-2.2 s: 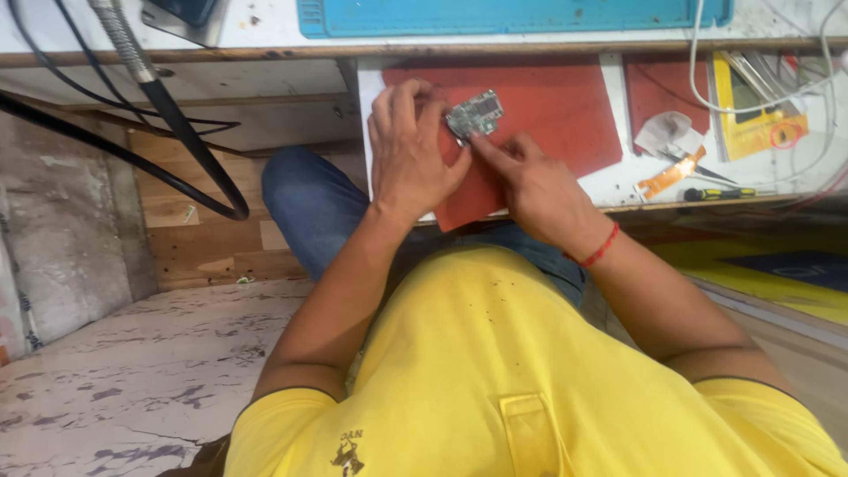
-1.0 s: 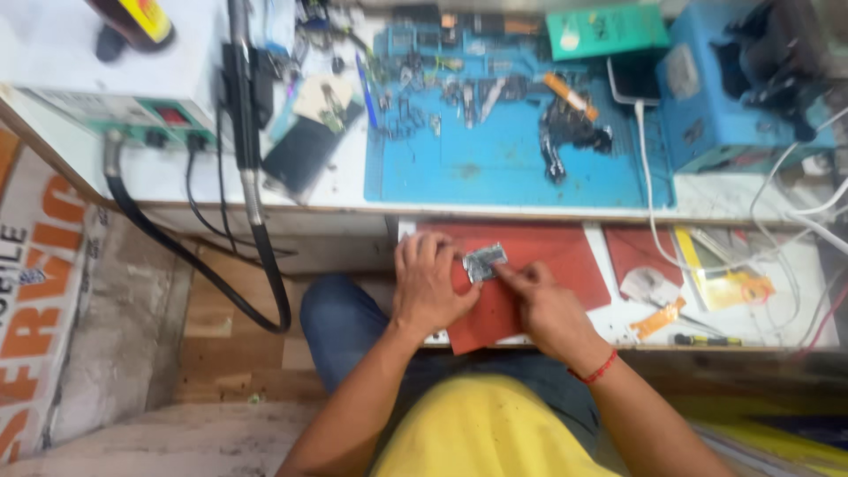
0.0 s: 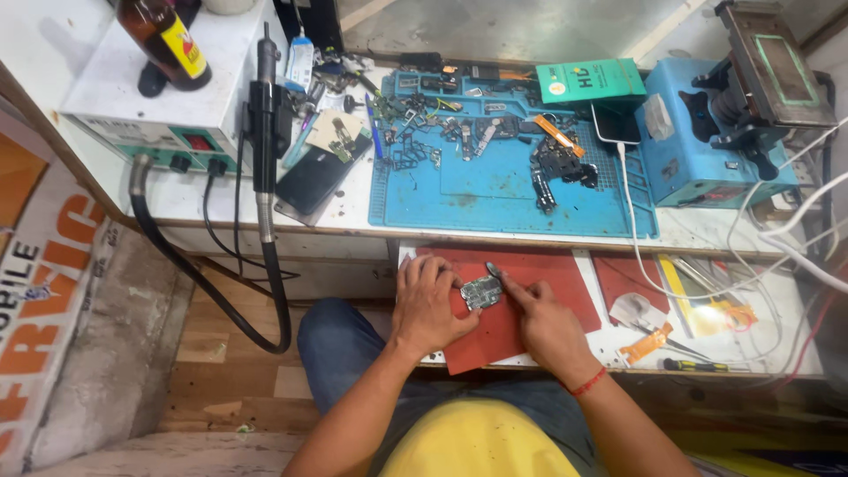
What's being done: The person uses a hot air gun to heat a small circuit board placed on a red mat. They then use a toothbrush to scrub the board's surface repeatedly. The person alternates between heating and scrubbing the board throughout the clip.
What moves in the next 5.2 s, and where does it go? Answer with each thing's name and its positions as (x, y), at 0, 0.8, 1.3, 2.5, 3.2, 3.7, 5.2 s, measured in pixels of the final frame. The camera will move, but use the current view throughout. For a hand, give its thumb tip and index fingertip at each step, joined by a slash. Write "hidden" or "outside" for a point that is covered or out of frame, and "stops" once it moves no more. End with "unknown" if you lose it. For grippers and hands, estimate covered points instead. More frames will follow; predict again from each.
purple-handled toothbrush: (504, 280) (485, 301) (499, 292) (483, 283) (489, 287) (508, 304) (485, 308)

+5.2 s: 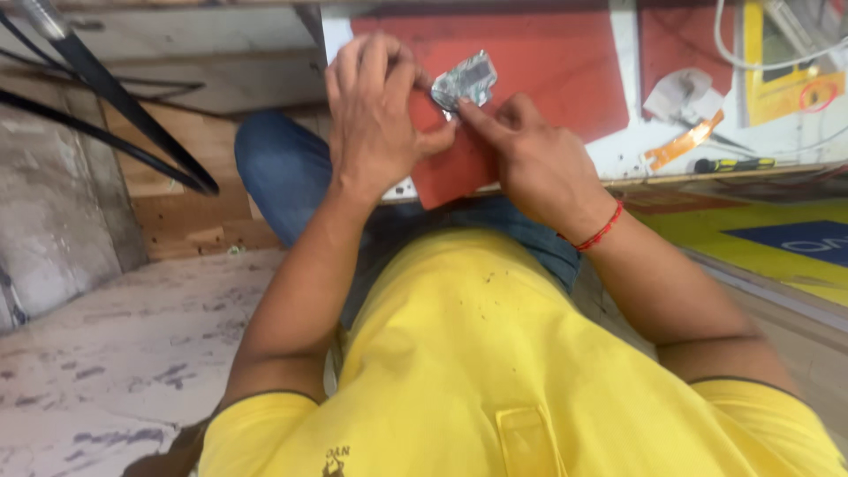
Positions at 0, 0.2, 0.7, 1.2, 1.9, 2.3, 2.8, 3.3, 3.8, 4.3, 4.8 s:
purple-handled toothbrush: (462, 109) (462, 115) (464, 103) (472, 95) (465, 115) (462, 121) (462, 107) (466, 91) (489, 52) (474, 59) (453, 98)
right hand: (513, 132)/(470, 87) (509, 141)/(471, 91) (513, 131)/(473, 79) (506, 129)/(468, 83) (512, 149)/(474, 102) (514, 137)/(475, 84) (511, 127)/(476, 86) (511, 119)/(471, 77) (519, 112)/(477, 66) (515, 121)/(473, 74) (504, 113)/(462, 72)

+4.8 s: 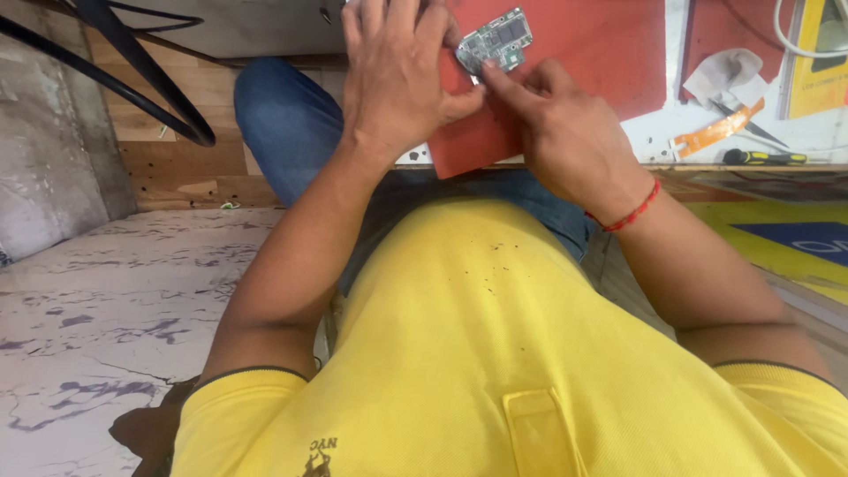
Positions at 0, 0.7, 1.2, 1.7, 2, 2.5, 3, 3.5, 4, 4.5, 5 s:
purple-handled toothbrush: (486, 73) (506, 68) (508, 41) (481, 65) (496, 54) (514, 57) (517, 19) (524, 10) (519, 14) (481, 69) (486, 72)
left hand: (473, 85)/(440, 40) (467, 79)/(446, 35) (471, 75)/(456, 27) (463, 83)/(440, 35) (465, 80)/(438, 36) (471, 96)/(445, 48) (473, 81)/(445, 38) (473, 79)/(444, 38) (475, 81)/(445, 39) (473, 81)/(446, 30) (473, 79)/(455, 29)
right hand: (540, 93)/(499, 45) (548, 96)/(508, 38) (545, 89)/(509, 23) (539, 102)/(502, 51) (538, 98)/(501, 44) (541, 103)/(502, 48) (539, 87)/(501, 32) (546, 86)/(507, 26) (550, 94)/(509, 33) (542, 96)/(502, 47) (543, 91)/(501, 35)

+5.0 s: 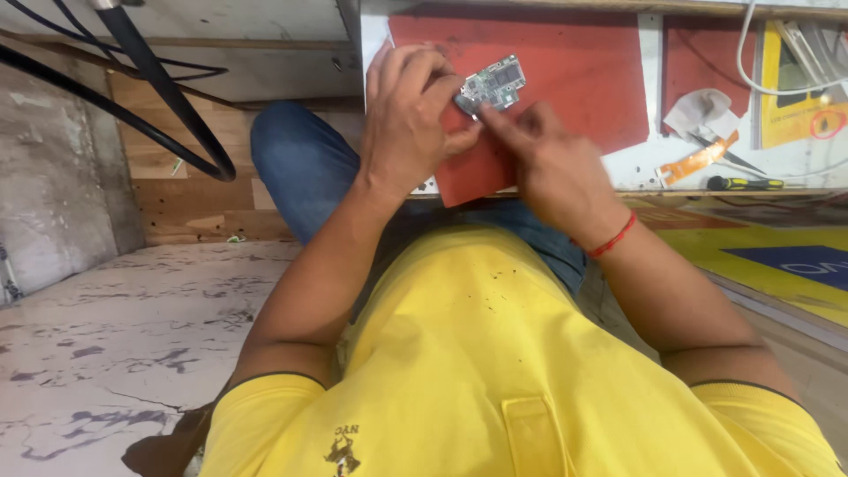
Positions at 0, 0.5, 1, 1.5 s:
purple-handled toothbrush: (482, 114) (508, 96) (512, 58) (541, 105)
left hand: (470, 120)/(453, 78) (467, 120)/(450, 86) (467, 120)/(449, 78) (474, 141)/(447, 93)
right hand: (534, 130)/(495, 82) (546, 132)/(507, 84) (530, 117)/(495, 65) (557, 107)/(566, 62)

